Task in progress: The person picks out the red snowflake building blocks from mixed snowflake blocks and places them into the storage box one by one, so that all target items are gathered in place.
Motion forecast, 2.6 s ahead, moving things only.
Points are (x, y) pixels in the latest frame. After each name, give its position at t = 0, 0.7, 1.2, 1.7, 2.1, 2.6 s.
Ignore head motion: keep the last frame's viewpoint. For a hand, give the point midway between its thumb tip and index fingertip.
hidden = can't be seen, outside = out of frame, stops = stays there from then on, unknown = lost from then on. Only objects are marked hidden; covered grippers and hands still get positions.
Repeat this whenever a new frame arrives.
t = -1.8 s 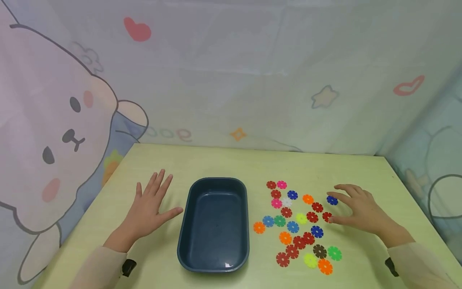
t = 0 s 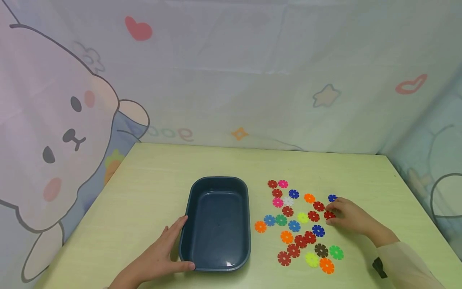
red snowflake block: (329, 215) (329, 215) (330, 214) (331, 217) (331, 217) (317, 212)
right hand: (318, 213) (319, 214) (318, 214) (320, 215) (319, 215) (305, 210)

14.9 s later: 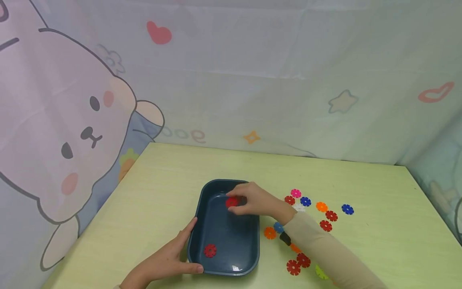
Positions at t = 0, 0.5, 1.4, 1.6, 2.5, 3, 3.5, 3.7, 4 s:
red snowflake block: (232, 202) (226, 210) (217, 220) (216, 226) (214, 235) stops
right hand: (227, 200) (221, 208) (212, 219) (212, 223) (212, 231) (211, 231) (211, 223) (218, 216) (233, 207)

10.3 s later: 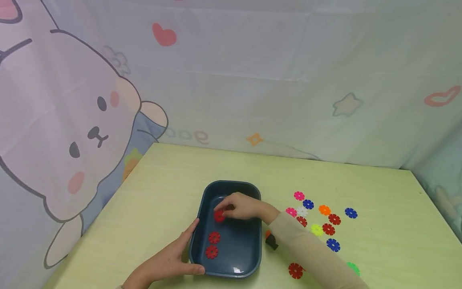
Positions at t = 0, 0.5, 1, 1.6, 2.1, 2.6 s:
red snowflake block: (219, 216) (217, 221) stops
right hand: (218, 208) (216, 212) (217, 215) (218, 215) (217, 212) (235, 200)

